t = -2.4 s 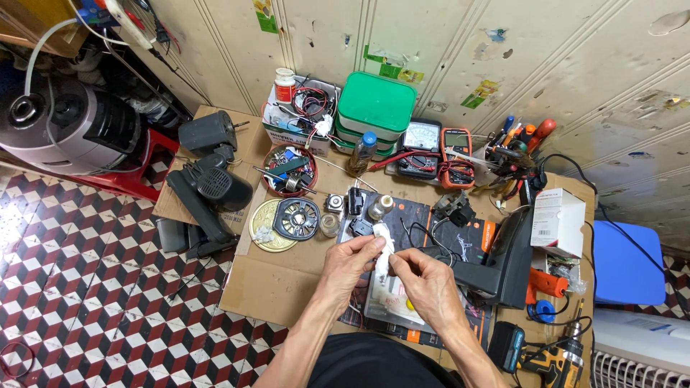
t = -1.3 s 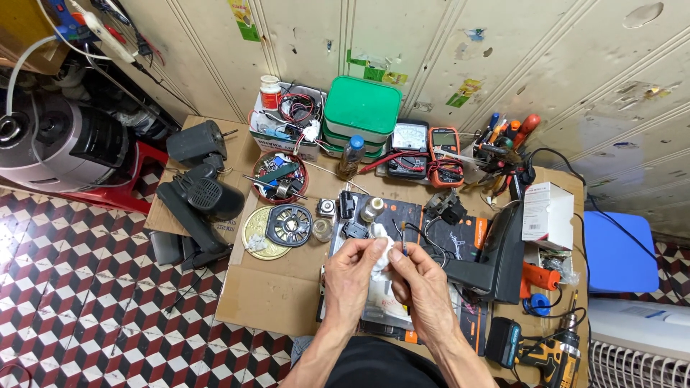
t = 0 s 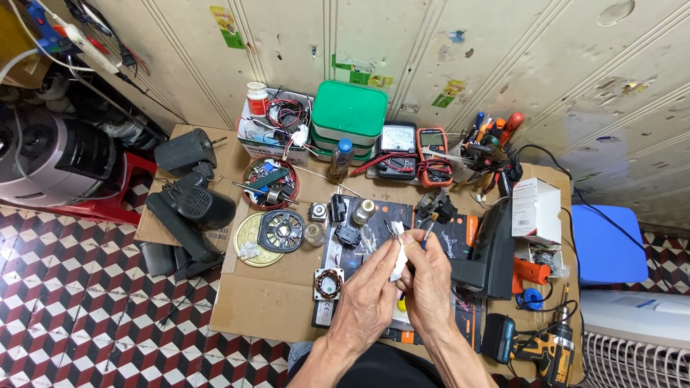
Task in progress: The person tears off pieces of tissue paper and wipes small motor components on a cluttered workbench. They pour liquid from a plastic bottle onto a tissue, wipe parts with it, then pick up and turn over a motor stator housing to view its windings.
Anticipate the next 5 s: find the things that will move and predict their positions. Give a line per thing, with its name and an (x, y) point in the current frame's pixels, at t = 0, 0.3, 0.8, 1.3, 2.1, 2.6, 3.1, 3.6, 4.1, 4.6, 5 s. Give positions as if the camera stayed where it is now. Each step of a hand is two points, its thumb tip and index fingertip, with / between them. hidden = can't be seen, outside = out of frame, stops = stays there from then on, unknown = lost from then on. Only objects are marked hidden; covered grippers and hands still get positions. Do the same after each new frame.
white tissue: (399, 254) (395, 246) (408, 248) (397, 265) (396, 265) (402, 267) (397, 264) (386, 245) (389, 261) (395, 267) (394, 264)
small blue-handled brush: (424, 241) (418, 248) (434, 237) (425, 248) (423, 254) (431, 245) (430, 246) (408, 254) (413, 243) (411, 239) (418, 245)
left hand: (386, 281)/(394, 240) (388, 282)/(393, 235) (397, 284)/(403, 243) (383, 279)/(396, 244) (402, 291)/(397, 242) (404, 291)/(402, 248) (375, 264)/(391, 257) (387, 272)/(388, 251) (366, 258)/(371, 242) (385, 267)/(384, 245) (381, 273)/(376, 243)
right hand: (408, 238)/(404, 240) (399, 244)/(400, 248) (419, 233)/(415, 238) (406, 244)/(402, 244) (405, 245)/(402, 248) (412, 244)/(406, 247) (409, 244)/(402, 246) (392, 256)/(390, 247) (399, 245)/(388, 239) (398, 241)/(393, 246) (399, 249)/(393, 239)

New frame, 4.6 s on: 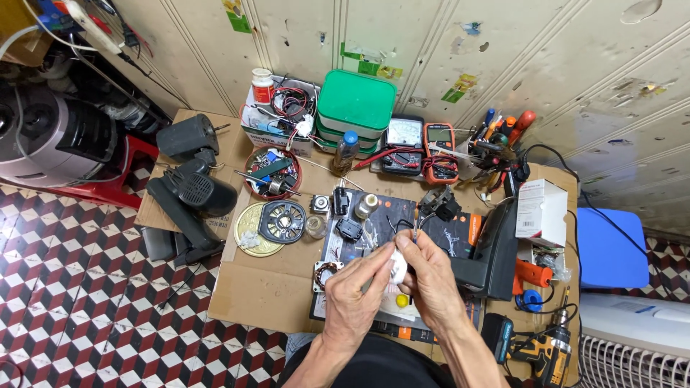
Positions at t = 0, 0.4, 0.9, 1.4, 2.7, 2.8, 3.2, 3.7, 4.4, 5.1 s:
white tissue: (398, 265) (397, 262) (389, 260) (378, 249) (386, 259) (388, 261) (384, 254) (379, 232) (379, 227) (365, 260)
small blue-handled brush: (415, 237) (423, 243) (421, 244) (414, 244) (415, 246) (413, 248) (413, 249) (406, 250) (398, 250) (407, 243)
left hand: (388, 265)/(388, 242) (383, 271)/(380, 240) (359, 248)/(358, 228) (377, 257)/(377, 244) (380, 249)/(392, 236) (389, 252)/(392, 236) (379, 236)/(396, 236) (383, 238)/(379, 218) (377, 229)/(379, 214) (361, 247)/(364, 241)
right hand: (402, 238)/(397, 243) (403, 247)/(396, 236) (403, 248)/(397, 240) (394, 245)/(390, 241) (398, 242)/(397, 247) (394, 243)/(394, 247) (394, 249)/(396, 247) (386, 265)/(379, 235) (382, 264)/(376, 238) (390, 240)/(379, 224)

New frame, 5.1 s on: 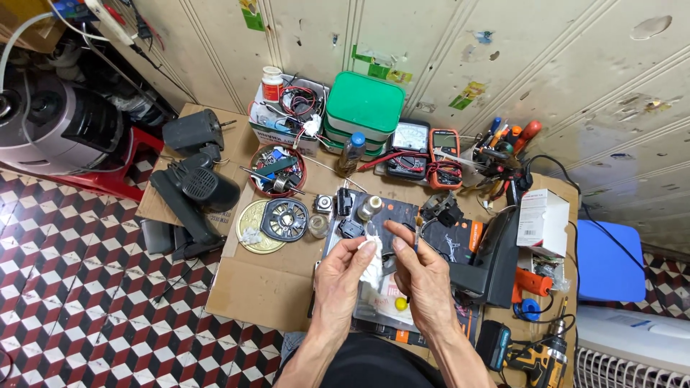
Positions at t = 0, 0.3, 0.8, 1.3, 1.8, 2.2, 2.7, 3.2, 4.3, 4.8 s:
white tissue: (372, 261) (380, 259) (378, 254) (370, 250) (368, 253) (363, 257) (366, 251) (402, 234) (414, 239) (367, 268)
small blue-handled brush: (415, 246) (407, 253) (403, 251) (386, 264) (385, 270) (377, 281) (408, 266) (440, 251) (447, 247) (415, 265)
left hand: (369, 248)/(372, 242) (381, 251)/(382, 234) (377, 243)/(393, 233) (368, 246)/(375, 235) (363, 248)/(374, 235) (362, 250)/(371, 239) (369, 249)/(372, 237) (385, 276)/(392, 234) (388, 258)/(396, 230) (366, 270)/(376, 263)
right hand: (398, 243)/(387, 226) (388, 248)/(387, 227) (386, 246)/(393, 220) (382, 254)/(390, 216) (380, 251)/(390, 218) (379, 261)/(380, 228) (390, 259)/(391, 245) (412, 242)/(402, 229) (428, 234)/(415, 225) (378, 270)/(372, 258)

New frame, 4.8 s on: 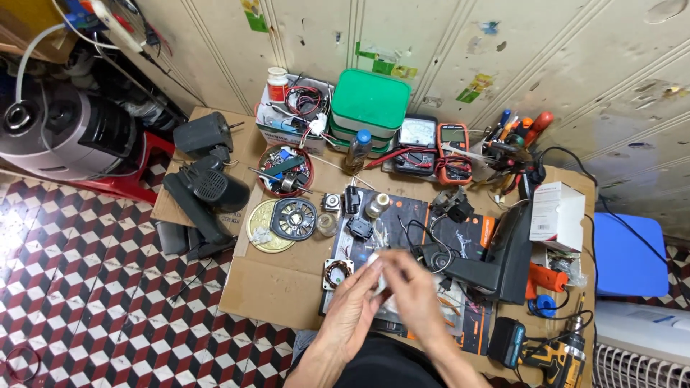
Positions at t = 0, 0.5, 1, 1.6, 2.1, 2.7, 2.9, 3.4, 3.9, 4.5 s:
white tissue: (374, 265) (301, 280) (300, 273) (300, 266) (359, 297) (328, 261) (305, 232) (319, 226) (315, 232) hidden
small blue-handled brush: (423, 262) (402, 275) (428, 287) (433, 315) (425, 308) (366, 268) (351, 244) (342, 228) hidden hidden
yellow bottle cap: (411, 300) (411, 300) (411, 300) (411, 300) (418, 302) (350, 254) (321, 224) (327, 221) (329, 225) (345, 216)
left hand: (374, 268)/(384, 260) (303, 269)/(308, 259) (335, 241)/(317, 210) (302, 263)/(305, 248) (361, 295)/(372, 299) (348, 259)/(348, 253) (324, 232)/(316, 212) (329, 228)/(325, 214) (326, 232)/(325, 217) (337, 235)/(334, 211)
right hand: (385, 267)/(379, 255) (385, 272)/(385, 263) (415, 278)/(413, 271) (421, 309)/(432, 300) (411, 301)/(425, 298) (348, 267)/(352, 247) (340, 244)/(346, 224) (336, 225)/(340, 213) (323, 228)/(332, 212) (343, 220)/(344, 205)

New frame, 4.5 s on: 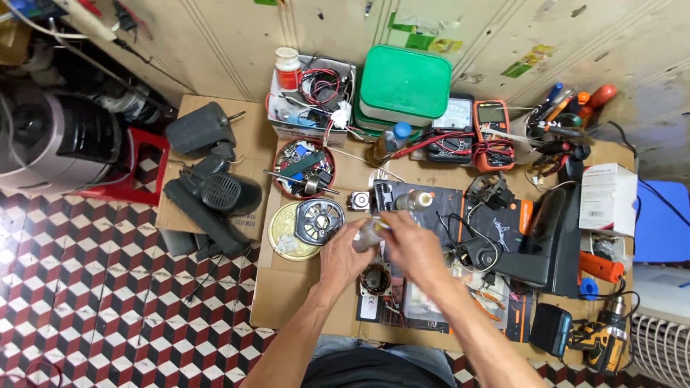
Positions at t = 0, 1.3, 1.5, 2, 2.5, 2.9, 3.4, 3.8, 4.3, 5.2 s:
white tissue: hidden hidden hidden hidden hidden hidden (473, 313) (464, 305) (453, 295) (410, 285)
yellow bottle cap: (382, 225) (478, 258) (484, 268) (512, 277) (518, 285) (506, 303) (511, 297) (493, 282) (477, 280) (418, 262)
clear plastic bottle: (369, 235) (451, 286) (452, 289) (485, 295) (496, 300) (483, 314) (484, 308) (468, 292) (457, 292) (413, 275)
left hand: (373, 246)/(366, 219) (477, 325)/(451, 277) (479, 328)/(452, 283) (521, 339)/(473, 283) (524, 335)/(488, 295) (516, 361)/(493, 309) (519, 359)/(492, 297) (505, 310)/(473, 283) (492, 334)/(477, 285) (445, 289)/(419, 260)
right hand: (383, 233)/(381, 215) (505, 255)/(483, 243) (501, 281)/(481, 256) (518, 292)/(505, 272) (518, 298)/(509, 286) (514, 317)/(503, 298) (521, 307)/(510, 289) (487, 298)/(490, 281) (475, 294)/(473, 276) (483, 270)/(479, 252)

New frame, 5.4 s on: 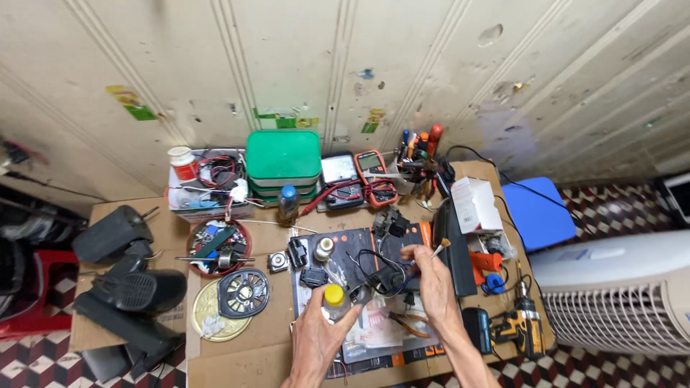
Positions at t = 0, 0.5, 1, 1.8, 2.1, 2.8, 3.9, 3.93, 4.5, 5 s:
white tissue: (327, 315) (353, 307) (362, 334) (363, 291) (365, 297) (340, 281) (345, 269) (342, 266) (319, 259) (323, 252)
small blue-handled brush: (436, 252) (463, 195) (435, 168) hidden hidden hidden hidden hidden hidden hidden
yellow bottle cap: (333, 293) (362, 288) (366, 317) (360, 271) (381, 239) (360, 249) (390, 228) (390, 229) (348, 254) hidden
clear plastic bottle: (335, 306) (365, 300) (372, 326) (379, 282) (391, 276) (374, 301) (404, 283) (405, 282) (370, 290) (353, 294)
left hand: (358, 309)/(332, 289) (388, 307)/(363, 279) (394, 325)/(367, 302) (396, 276)/(360, 261) (373, 271)/(349, 248) (337, 279)/(337, 250) (316, 280)/(322, 274) (312, 277)/(317, 272) (306, 262)/(315, 259) (334, 263)/(320, 248)
right hand: (423, 248)/(402, 255) (463, 195)/(457, 192) (437, 167)/(434, 164) (408, 271)/(396, 252) (379, 301)/(381, 255) (379, 323)/(359, 287) (411, 294)/(384, 265) (412, 294)/(386, 265) (364, 318)/(367, 267) (342, 317)/(356, 272)

